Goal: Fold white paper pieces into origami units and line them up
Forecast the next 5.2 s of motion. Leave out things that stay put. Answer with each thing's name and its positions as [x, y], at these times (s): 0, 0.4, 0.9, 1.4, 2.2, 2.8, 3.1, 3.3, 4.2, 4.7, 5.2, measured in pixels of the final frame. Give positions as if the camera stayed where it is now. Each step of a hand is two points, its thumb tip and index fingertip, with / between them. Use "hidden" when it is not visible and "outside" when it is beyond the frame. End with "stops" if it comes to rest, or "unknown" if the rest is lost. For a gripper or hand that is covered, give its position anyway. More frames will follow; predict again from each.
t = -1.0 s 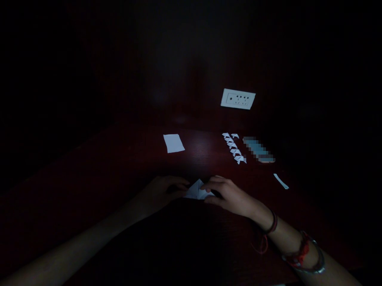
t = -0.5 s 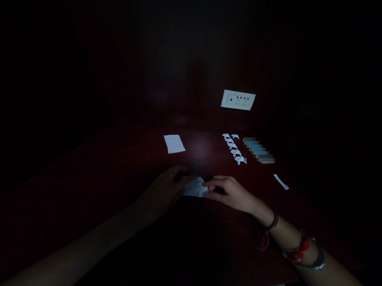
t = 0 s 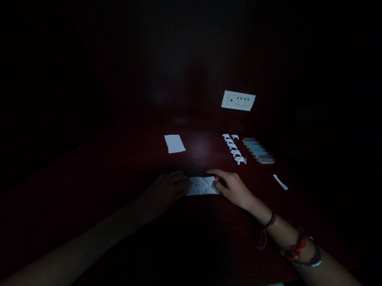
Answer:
white origami paper: [201, 186] [199, 185] [205, 179] [207, 179] [208, 182] [209, 184] [209, 183] [208, 184] [212, 192] [207, 189] [207, 191]
left hand: [185, 191]/[193, 185] [182, 192]/[195, 187] [187, 183]/[188, 166] [196, 180]/[197, 168] [201, 181]/[208, 163] [203, 183]/[209, 166] [202, 183]/[209, 165] [203, 183]/[210, 166] [203, 180]/[209, 181] [202, 178]/[203, 176] [205, 179]/[205, 173]
right hand: [216, 182]/[207, 173] [215, 189]/[204, 183] [212, 183]/[206, 174] [211, 186]/[209, 168] [212, 183]/[209, 163] [212, 170]/[211, 163] [215, 172]/[211, 169] [215, 174]/[212, 171] [213, 181]/[209, 179] [210, 181]/[207, 176] [210, 177]/[209, 179]

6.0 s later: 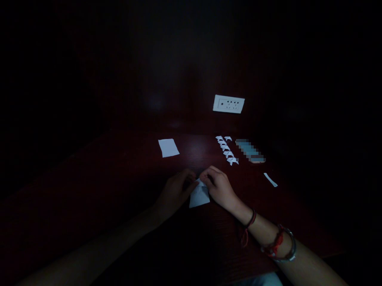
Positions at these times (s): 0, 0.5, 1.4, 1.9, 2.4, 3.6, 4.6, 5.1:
left hand: [196, 182]/[197, 180] [195, 180]/[197, 180] [196, 184]/[196, 184] [194, 180]/[194, 185] [194, 184]/[193, 187] [194, 182]/[192, 186] [193, 185]/[196, 189] [185, 193]/[203, 192]
right hand: [204, 177]/[200, 181] [203, 180]/[197, 181] [201, 181]/[200, 183] [199, 183]/[202, 186] [203, 183]/[204, 186] [207, 179]/[201, 184] [205, 182]/[203, 184] [206, 183]/[202, 182]

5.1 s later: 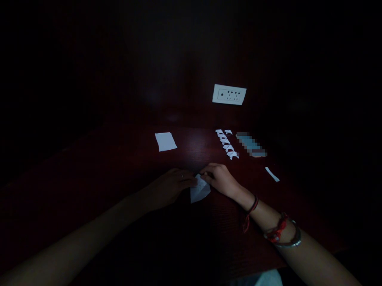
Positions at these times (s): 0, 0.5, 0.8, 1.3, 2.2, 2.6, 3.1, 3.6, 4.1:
white origami paper: [199, 188] [199, 188] [202, 180] [194, 178] stops
left hand: [181, 187]/[200, 186] [182, 188]/[197, 184] [182, 188]/[198, 185] [186, 183]/[191, 176] [192, 186]/[192, 176] [193, 185]/[192, 170] [193, 184]/[194, 173] [187, 179]/[191, 170] [191, 179]/[192, 175]
right hand: [203, 176]/[199, 176] [204, 186]/[200, 181] [209, 176]/[203, 168] [206, 181]/[199, 174] [199, 180]/[195, 168] [201, 178]/[194, 163] [202, 178]/[193, 172] [201, 178]/[194, 175] [200, 180]/[194, 176]

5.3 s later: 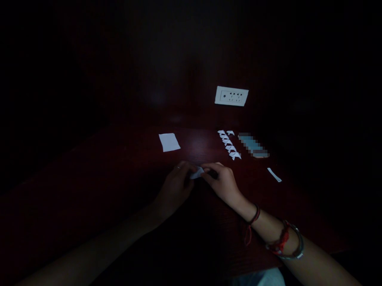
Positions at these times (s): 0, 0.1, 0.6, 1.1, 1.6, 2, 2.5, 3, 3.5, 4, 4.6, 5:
white origami paper: [198, 172] [198, 172] [197, 168] [199, 169] [202, 171] [202, 170] [203, 176] [201, 182] stops
left hand: [192, 179]/[199, 173] [194, 179]/[201, 171] [195, 173]/[200, 168] [197, 173]/[202, 170] [197, 173]/[202, 171] [197, 172]/[202, 170] [198, 173]/[198, 171] [197, 175]/[198, 172] [196, 186]/[197, 174] [194, 186]/[198, 182] [194, 188]/[201, 185] [190, 192]/[202, 185]
right hand: [204, 174]/[200, 167] [205, 173]/[200, 167] [205, 171]/[200, 168] [205, 171]/[200, 170] [207, 169]/[203, 172] [208, 167]/[204, 171] [208, 169]/[204, 173] [207, 174]/[202, 171] [205, 178]/[197, 176] [204, 182]/[198, 176] [206, 184]/[201, 181] [209, 185]/[199, 187]

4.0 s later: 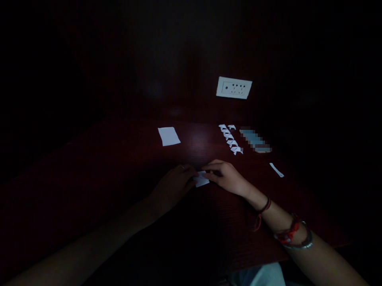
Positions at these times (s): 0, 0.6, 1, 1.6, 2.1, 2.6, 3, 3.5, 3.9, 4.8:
left hand: [196, 180]/[200, 177] [196, 183]/[203, 180] [192, 187]/[204, 180] [189, 188]/[202, 182] [190, 191]/[205, 183] [191, 190]/[201, 182] [192, 192]/[203, 183] [196, 200]/[209, 189] [195, 198]/[209, 188] [188, 199]/[207, 186]
right hand: [206, 176]/[200, 171] [209, 179]/[203, 176] [212, 179]/[201, 182] [208, 184]/[205, 187] [207, 181]/[201, 175] [208, 179]/[204, 170] [208, 177]/[204, 170] [210, 177]/[202, 177] [212, 178]/[202, 177] [210, 177]/[207, 179]

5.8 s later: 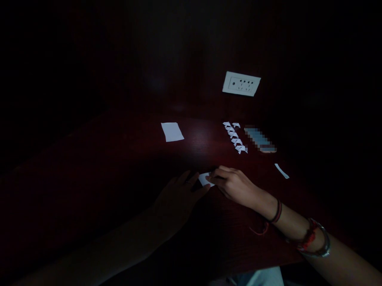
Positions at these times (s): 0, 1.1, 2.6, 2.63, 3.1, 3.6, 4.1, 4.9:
left hand: [192, 198]/[209, 187] [200, 191]/[213, 185] [197, 188]/[213, 183] [197, 188]/[213, 183] [197, 188]/[214, 183] [196, 187]/[211, 179] [202, 192]/[212, 183] [200, 195]/[214, 186]
right hand: [216, 184]/[209, 184] [213, 178]/[212, 176] [223, 188]/[217, 190] [223, 188]/[217, 190] [223, 185]/[213, 184] [224, 183]/[215, 179] [220, 184]/[212, 178] [219, 189]/[213, 188]

